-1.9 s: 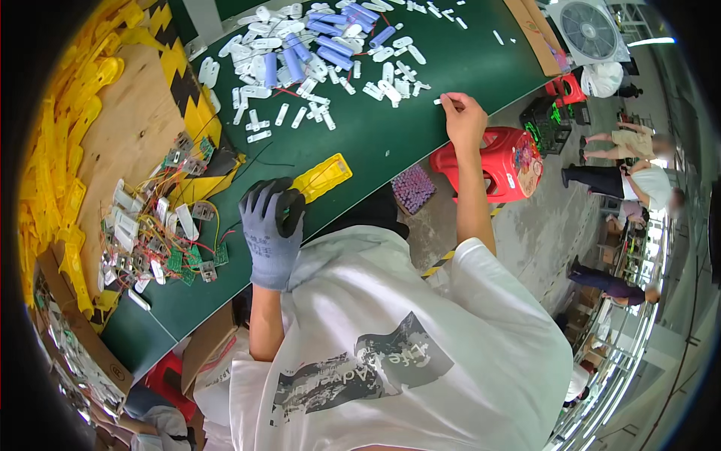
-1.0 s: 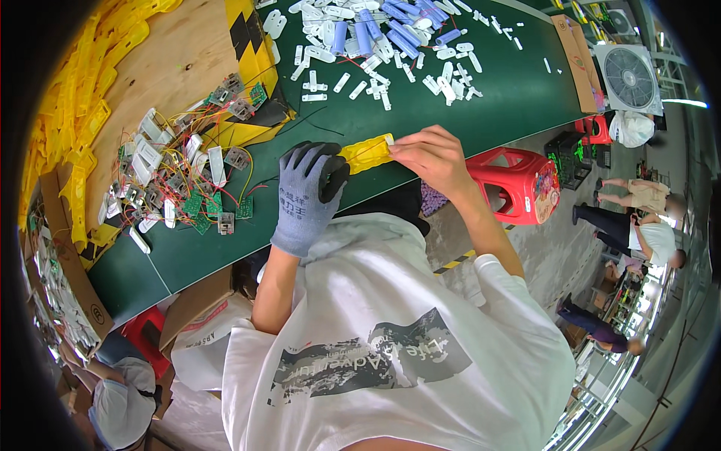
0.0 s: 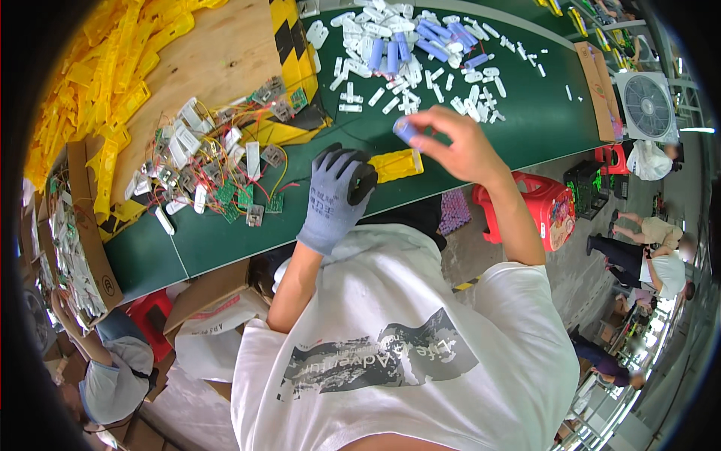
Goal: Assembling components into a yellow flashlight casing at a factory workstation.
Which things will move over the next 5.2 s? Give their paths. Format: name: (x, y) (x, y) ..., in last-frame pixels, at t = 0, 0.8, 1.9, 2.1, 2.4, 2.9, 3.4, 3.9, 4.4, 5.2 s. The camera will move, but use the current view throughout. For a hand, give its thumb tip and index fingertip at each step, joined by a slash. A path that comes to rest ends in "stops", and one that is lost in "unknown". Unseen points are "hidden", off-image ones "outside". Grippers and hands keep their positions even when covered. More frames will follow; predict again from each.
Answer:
yellow flashlight casing: (386, 168) (379, 172) (333, 193) (340, 189) (347, 180) (349, 179) (345, 179) (347, 176) (343, 177) (352, 170)
blue battery with wires: (407, 132) (388, 172) (340, 216) hidden hidden hidden hidden hidden hidden hidden
white plastic switch strip: hidden hidden (471, 109) (457, 105) (472, 115) (370, 171) (362, 154) (360, 157) (357, 162) hidden
left hand: (368, 185)/(368, 170) (364, 188)/(368, 172) (345, 192)/(322, 152) (342, 173)/(336, 154) (346, 164)/(347, 148) (350, 166)/(338, 140) (343, 163)/(337, 150) (350, 168)/(344, 154) (351, 177)/(349, 160) (360, 171)/(360, 150)
right hand: (415, 141)/(407, 122) (400, 174)/(398, 164) (469, 106)/(478, 101) (463, 106)/(469, 106) (477, 102)/(473, 104) (368, 160)/(369, 157) (353, 168)/(355, 155) (360, 174)/(356, 152) (363, 176)/(356, 156) (369, 171)/(365, 150)

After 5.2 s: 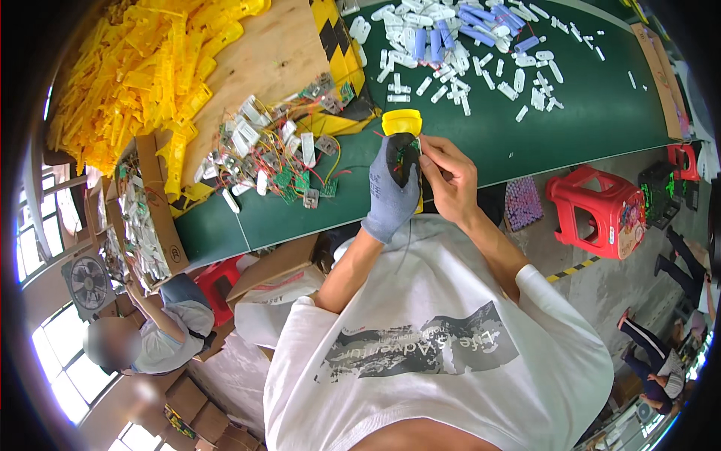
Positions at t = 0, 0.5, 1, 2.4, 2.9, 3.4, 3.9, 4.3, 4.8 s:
yellow flashlight casing: (407, 158) (429, 10) outside outside stops
blue battery with wires: hidden (441, 34) hidden outside stops
yellow flashlight casing: (175, 171) (175, 171) (175, 171) (175, 171) (173, 195) (344, 146) (331, 184) (348, 178) (352, 161)
green circuit board with wired LED: hidden hidden hidden hidden hidden (342, 94) (344, 99) (366, 78) (422, 108)
left hand: (413, 159)/(411, 139) outside outside (242, 132)/(234, 121) (195, 155)/(174, 152) (358, 181)/(364, 148) (361, 200)/(361, 185) (374, 186)/(375, 175) (372, 170)/(378, 151)
right hand: (421, 159)/(417, 138) (470, 114)/(476, 94) (430, 185)/(427, 170) (447, 29)/(443, 28) (402, 151)/(395, 149) (386, 148)/(373, 131) (358, 106)/(351, 91) (410, 64)/(413, 72) (422, 117)/(427, 96)

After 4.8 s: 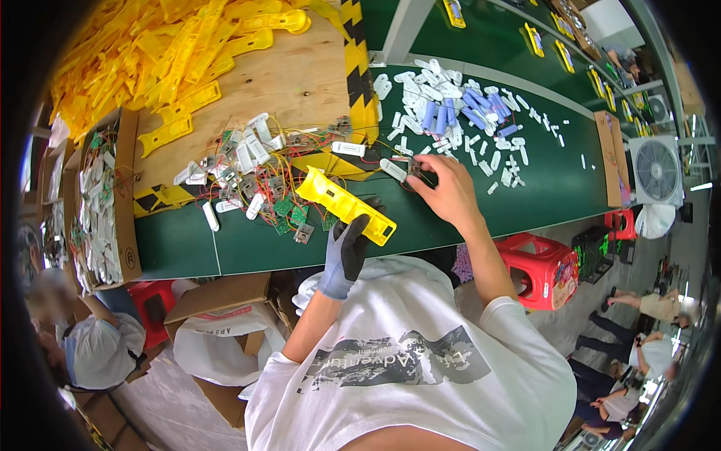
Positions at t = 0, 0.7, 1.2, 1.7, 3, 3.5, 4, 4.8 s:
yellow flashlight casing: (346, 205) (337, 195) (344, 218) (331, 182) (378, 201) (377, 205) (380, 212) (390, 218)
green circuit board with wired LED: (418, 171) (423, 198) (427, 220) (438, 221) (387, 182) (381, 184) (382, 194) (393, 199)
left hand: (362, 217)/(367, 201) (363, 200)/(357, 192) (368, 213)/(356, 191) (352, 192)/(314, 162) (363, 188)/(369, 171) (370, 193)/(371, 189) (364, 204)/(351, 172) (386, 202)/(385, 191)
right hand: (412, 178)/(419, 161) (444, 205)/(435, 202) (403, 212)/(404, 199) (405, 229)/(409, 201) (383, 168)/(384, 173) (389, 175)/(394, 184) (390, 194)/(395, 198) (489, 158)/(494, 161)

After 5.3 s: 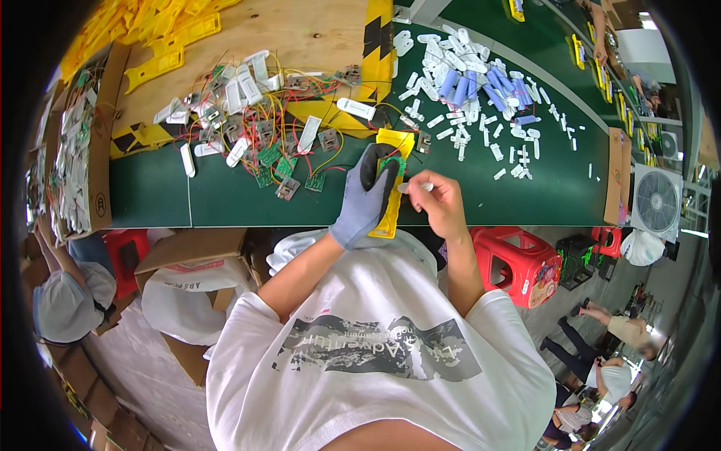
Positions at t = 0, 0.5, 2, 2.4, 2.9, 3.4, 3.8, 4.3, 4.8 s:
yellow flashlight casing: (391, 186) (391, 184) (401, 175) (414, 195) (415, 183) (420, 187) (419, 187) (409, 189) (422, 192)
green circuit board with wired LED: (394, 165) (393, 164) (382, 162) hidden hidden hidden hidden hidden (391, 180)
white plastic switch strip: (415, 187) (406, 165) hidden hidden hidden hidden hidden hidden hidden
blue battery with wires: (472, 85) (472, 85) (472, 85) (472, 85) (468, 85) (486, 152) (463, 179) (422, 191) (429, 193)
left hand: (391, 165)/(392, 154) (392, 165)/(392, 156) (385, 191)/(382, 149) (394, 198)/(401, 185) (385, 188)/(391, 181) (395, 192)/(400, 180) (396, 193)/(399, 182) (392, 194)/(396, 185) (395, 204)/(412, 181)
right hand: (410, 186)/(406, 189) (398, 175)/(401, 167) (414, 206)/(427, 171) (422, 214)/(426, 183) (464, 95)/(470, 96) (484, 156)/(480, 129) (454, 187)/(463, 167) (419, 199)/(426, 190) (471, 183)/(474, 175)

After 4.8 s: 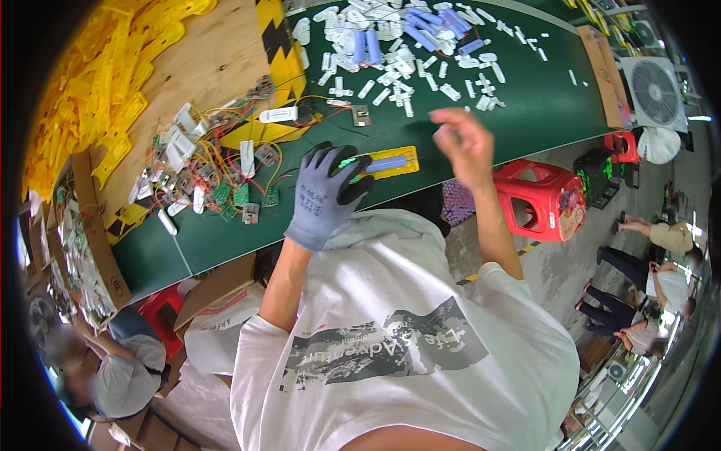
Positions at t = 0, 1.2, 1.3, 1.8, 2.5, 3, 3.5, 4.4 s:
yellow flashlight casing: (381, 165) (375, 163) (374, 163) (437, 9) outside stops
blue battery with wires: (386, 163) (382, 162) (382, 161) (454, 16) outside stops
yellow flashlight casing: (127, 115) (127, 115) (127, 115) (127, 115) (127, 115) (113, 117) (303, 190) (219, 228)
left hand: (363, 186)/(368, 158) (366, 178)/(365, 158) (365, 177)/(365, 156) (374, 196)/(352, 148) (160, 124)/(138, 99) (131, 113)/(116, 89) (308, 208)/(310, 169) (237, 230)/(216, 220)
right hand: (435, 135)/(437, 125) (421, 176)/(420, 160) (416, 178)/(420, 151) (462, 46)/(481, 34) outside (378, 129)/(373, 114) (326, 174)/(299, 176) (297, 122)/(297, 105)

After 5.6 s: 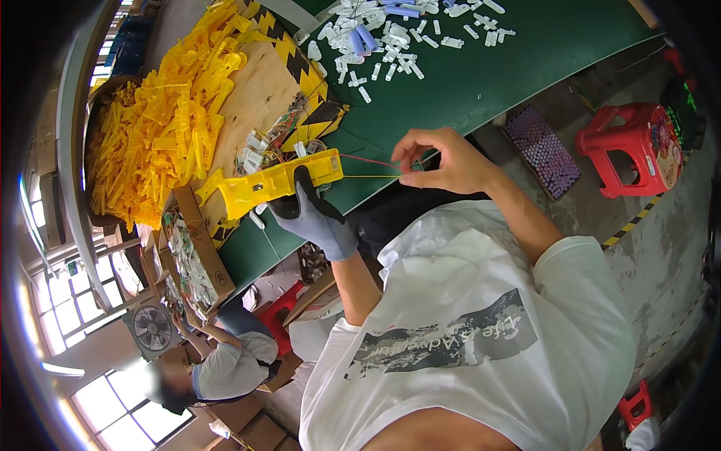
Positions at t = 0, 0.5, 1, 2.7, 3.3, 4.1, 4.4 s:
yellow flashlight casing: (278, 183) (297, 155) (386, 134) (395, 141) (387, 136) (416, 135) (421, 135)
green circuit board with wired LED: (413, 169) (426, 132) (377, 118) (390, 129) (368, 137) hidden hidden
left hand: (299, 170)/(280, 167) (315, 149)/(293, 140) (371, 140)/(371, 118) (381, 140)/(379, 131) (375, 163)/(328, 166) (413, 155)/(399, 130) (410, 160)/(403, 137)
right hand: (402, 183)/(396, 162) (435, 149)/(421, 124) (378, 119)/(392, 123) (397, 122)/(405, 124) (414, 142)/(399, 113) (431, 143)/(411, 118) (436, 143)/(418, 119)

